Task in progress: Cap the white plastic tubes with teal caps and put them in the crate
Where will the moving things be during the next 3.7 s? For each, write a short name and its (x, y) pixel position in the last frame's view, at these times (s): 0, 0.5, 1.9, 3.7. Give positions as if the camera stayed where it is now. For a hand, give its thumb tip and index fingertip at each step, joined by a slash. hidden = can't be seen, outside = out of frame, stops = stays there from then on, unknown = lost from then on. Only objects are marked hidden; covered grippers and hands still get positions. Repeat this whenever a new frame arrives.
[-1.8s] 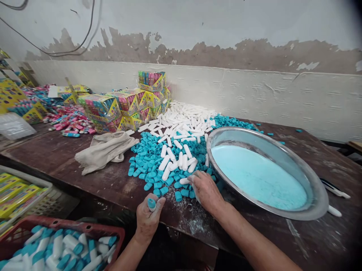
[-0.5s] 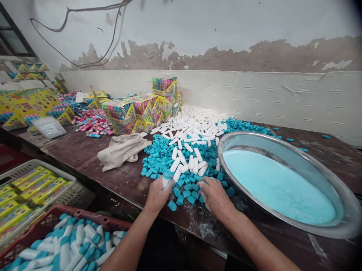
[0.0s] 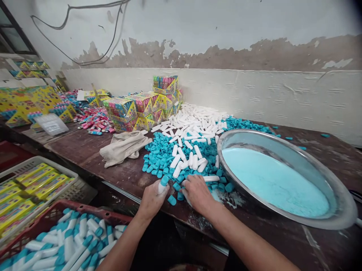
white tube with teal cap: (162, 186) (169, 198) (186, 195) hidden
left hand: (169, 187)/(169, 190) (175, 196)/(175, 195) (196, 196)/(195, 194) (124, 211)/(122, 199)
right hand: (182, 190)/(184, 189) (201, 188)/(198, 186) (202, 199)/(197, 191) (242, 233)/(236, 218)

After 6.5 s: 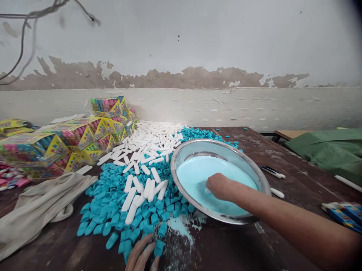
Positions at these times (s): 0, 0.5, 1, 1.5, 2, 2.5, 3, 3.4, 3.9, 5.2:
white plastic tube: hidden (210, 186) (212, 183) (186, 169) (139, 239) (142, 248) (161, 259) (168, 256) (132, 243) (162, 260)
teal cap: hidden hidden hidden hidden hidden (157, 233) (166, 251) (170, 251) (136, 235) (167, 252)
right hand: (213, 191)/(211, 196) (215, 192)/(212, 192) (226, 193)/(213, 178) (220, 197)/(212, 187) (166, 227)/(167, 228) (161, 234)/(159, 235) (160, 254)/(165, 250) (172, 256)/(174, 255) (163, 232)/(161, 236) (165, 257)/(170, 257)

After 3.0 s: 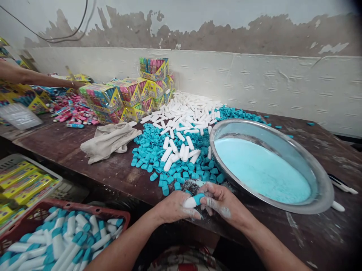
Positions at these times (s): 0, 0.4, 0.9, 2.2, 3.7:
white plastic tube: (189, 203) (194, 204) (167, 185) (191, 205) hidden
teal cap: (199, 199) (202, 201) (174, 180) (201, 200) hidden
left hand: (201, 218)/(189, 214) (198, 210)/(191, 216) (177, 189)/(171, 194) (201, 217)/(191, 217) (165, 164)/(165, 163)
right hand: (198, 198)/(200, 198) (205, 203)/(208, 204) (195, 187)/(193, 189) (202, 201)/(204, 204) (214, 213)/(208, 208)

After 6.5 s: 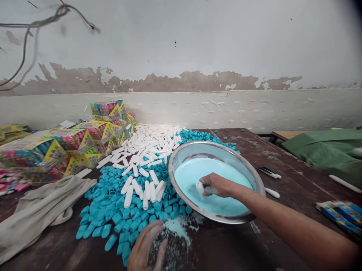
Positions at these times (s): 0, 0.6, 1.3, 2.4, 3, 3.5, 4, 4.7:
white plastic tube: (201, 189) (207, 185) (168, 192) (137, 250) (155, 255) (159, 257) (172, 260) (165, 258)
teal cap: hidden hidden hidden hidden (168, 233) (168, 245) (178, 254) (169, 253)
left hand: (162, 238)/(165, 225) (207, 184)/(208, 188) (172, 187)/(172, 183) (137, 246)/(142, 242) (158, 254)/(161, 259) (167, 261)/(161, 269) (173, 267)/(169, 264) (170, 266)/(166, 260)
right hand: (207, 193)/(204, 195) (218, 194)/(204, 182) (210, 237)/(201, 235) (190, 217)/(183, 208) (170, 232)/(169, 230) (167, 247)/(168, 246) (172, 260)/(182, 270) (162, 262)/(170, 267)

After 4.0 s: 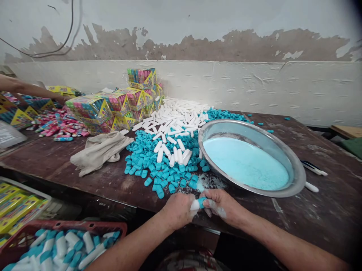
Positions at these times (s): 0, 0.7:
teal cap: (203, 202) (195, 199)
right hand: (200, 203)/(207, 212) (192, 202)/(196, 207)

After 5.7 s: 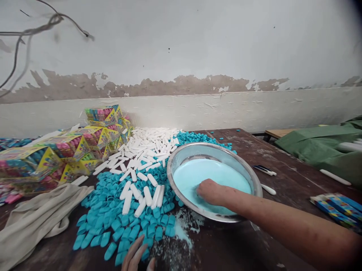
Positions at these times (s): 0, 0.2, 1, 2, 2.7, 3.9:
white plastic tube: hidden (200, 195) (204, 188) (201, 180) (134, 256) outside
right hand: (207, 195)/(205, 201) (201, 197)/(199, 199) (210, 194)/(208, 193) (217, 188)/(209, 178) (171, 232)/(170, 231) (170, 268)/(175, 270)

